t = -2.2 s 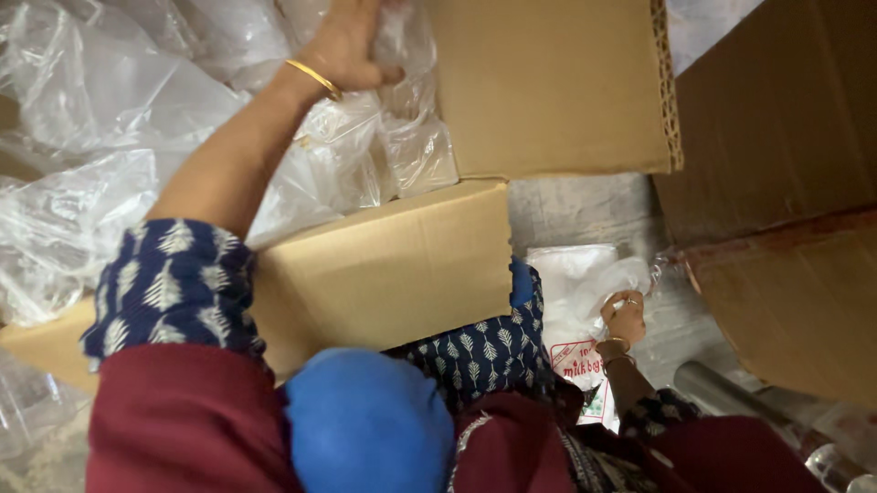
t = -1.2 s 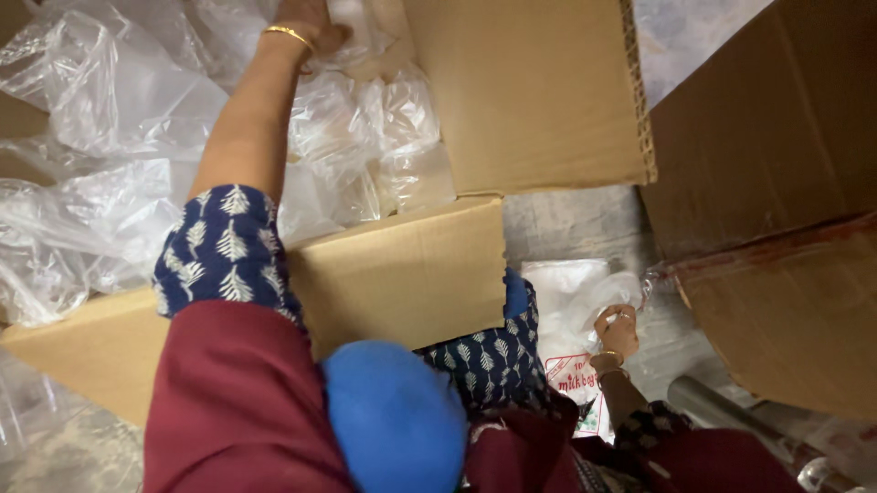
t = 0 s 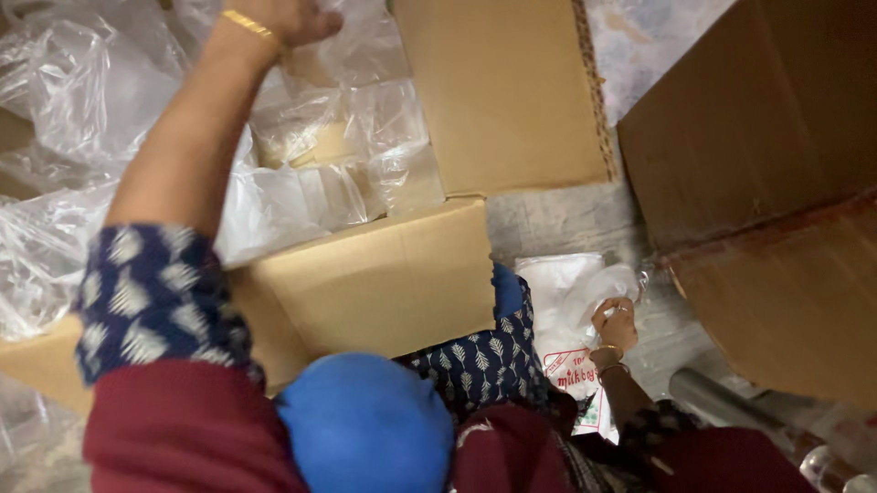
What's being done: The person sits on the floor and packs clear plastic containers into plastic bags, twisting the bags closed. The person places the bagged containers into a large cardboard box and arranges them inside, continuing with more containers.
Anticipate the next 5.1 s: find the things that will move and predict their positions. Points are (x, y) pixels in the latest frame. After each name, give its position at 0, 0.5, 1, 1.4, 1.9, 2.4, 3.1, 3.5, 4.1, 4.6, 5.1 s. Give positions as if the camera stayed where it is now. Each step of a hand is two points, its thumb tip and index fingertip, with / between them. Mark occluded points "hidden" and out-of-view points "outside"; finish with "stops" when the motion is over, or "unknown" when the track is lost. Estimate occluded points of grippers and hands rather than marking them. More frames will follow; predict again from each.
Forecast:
bagged clear plastic containers: hidden (372, 21) (347, 55) stops
bagged clear plastic containers: hidden hidden (283, 80) (294, 116) (317, 122) (321, 133) stops
bagged clear plastic containers: hidden hidden hidden (264, 188) (264, 188) (275, 193) (269, 201) (265, 145) (294, 85) (292, 63) (303, 60)

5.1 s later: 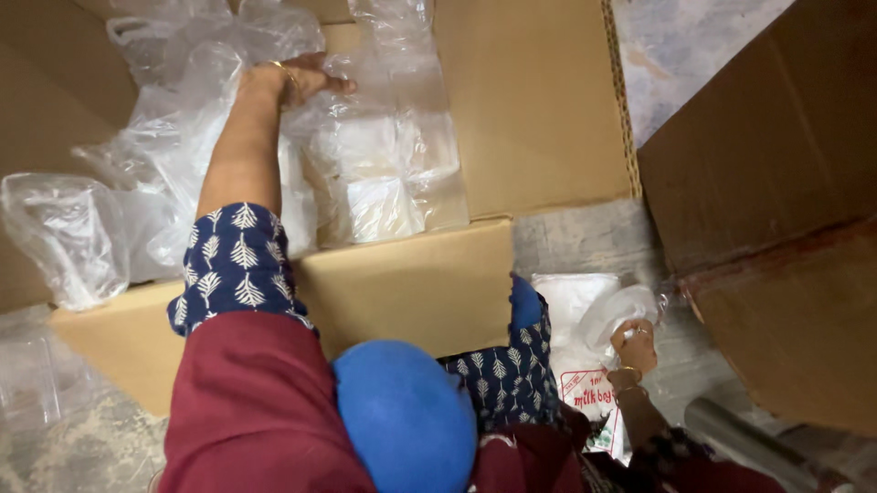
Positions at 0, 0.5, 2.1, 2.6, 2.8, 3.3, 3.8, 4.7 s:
bagged clear plastic containers: hidden hidden hidden hidden hidden (182, 56) (230, 104) (379, 190)
left hand: (354, 90)/(323, 52) (357, 101)/(345, 59) unknown
right hand: (628, 309)/(635, 310) (630, 309)/(636, 309) (631, 312)/(637, 315) (632, 309)/(638, 312) (629, 309)/(635, 312) (609, 327)/(634, 315) (576, 314)/(566, 305) (570, 312)/(562, 310)

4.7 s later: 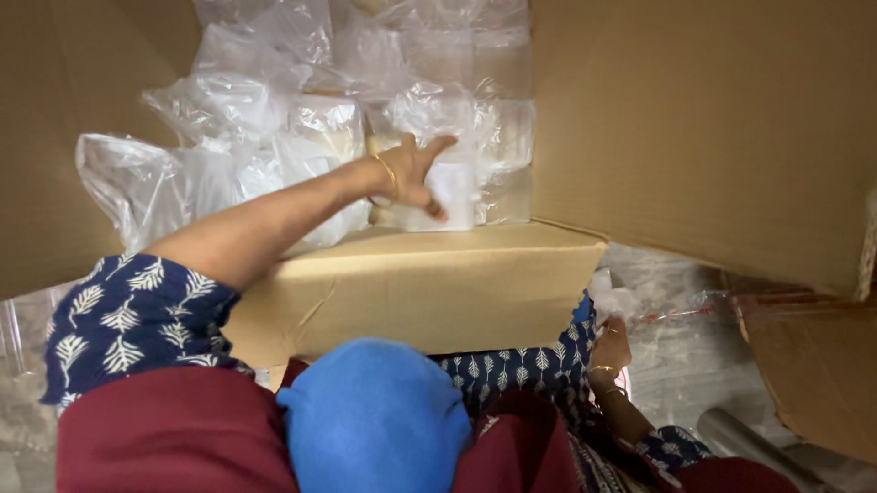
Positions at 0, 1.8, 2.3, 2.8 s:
bagged clear plastic containers: (436, 167) (454, 172) stops

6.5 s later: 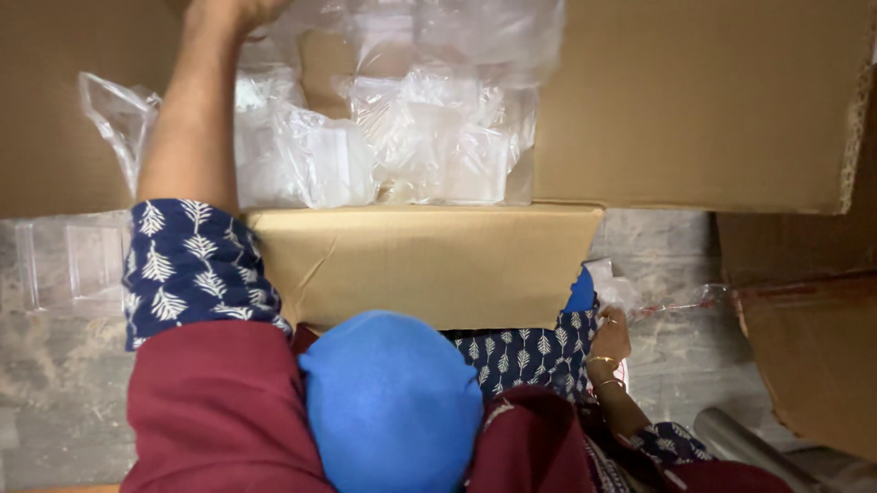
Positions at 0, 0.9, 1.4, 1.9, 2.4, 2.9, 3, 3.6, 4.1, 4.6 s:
bagged clear plastic containers: (322, 162) (322, 162) (322, 162) (322, 162) (326, 176) (315, 64) (344, 34) (403, 40) outside outside
left hand: (301, 33)/outside (318, 23)/outside (292, 30)/(279, 4) (348, 86)/(321, 38) (345, 189)/(350, 132) (311, 51)/(301, 5) (319, 44)/outside (370, 98)/(418, 13) (345, 62)/(330, 12) (324, 21)/outside

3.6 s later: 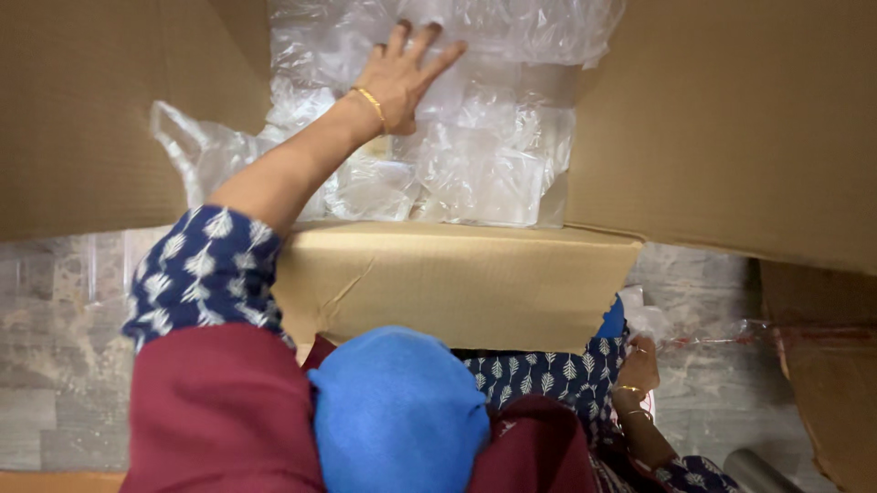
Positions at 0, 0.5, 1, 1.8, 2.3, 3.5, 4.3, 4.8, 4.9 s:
bagged clear plastic containers: (445, 68) (446, 30) (446, 30) (446, 30) (446, 30) (444, 14) (428, 24) stops
left hand: (407, 119)/(459, 40) (384, 85)/(373, 36) (366, 45)/outside (368, 86)/(381, 9) (362, 105)/(376, 25) (452, 103)/(474, 23) (345, 163)/(383, 111) (356, 160)/(391, 113) (357, 159)/(392, 114)
right hand: (642, 334)/(632, 326) (643, 335)/(631, 326) (630, 340)/(627, 327) (624, 343)/(626, 328) (626, 345)/(624, 331) (614, 330)/(615, 327) (609, 338)/(612, 335) (618, 345)/(620, 339) (621, 345)/(622, 336)

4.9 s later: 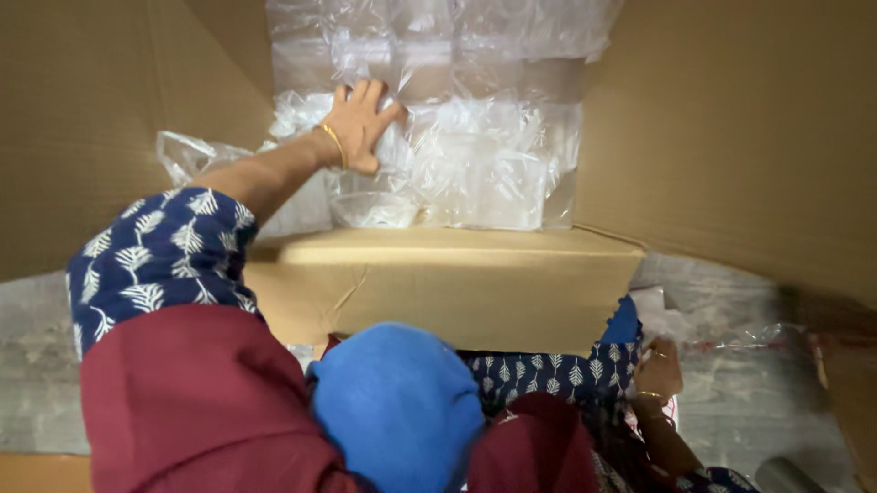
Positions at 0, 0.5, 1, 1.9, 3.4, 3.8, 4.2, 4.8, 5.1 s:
left hand: (366, 164)/(399, 117) (376, 163)/(400, 109) (418, 155)/(432, 96) (383, 187)/(340, 170) (368, 220)/(392, 166) (383, 227)/(404, 181) (406, 198)/(404, 166) (403, 187)/(366, 149) (411, 192)/(386, 158)
right hand: (645, 345)/(646, 335) (653, 342)/(648, 333) (650, 344)/(647, 334) (663, 340)/(656, 335) (662, 336)/(654, 326) (658, 336)/(655, 328) (657, 345)/(652, 338) stops

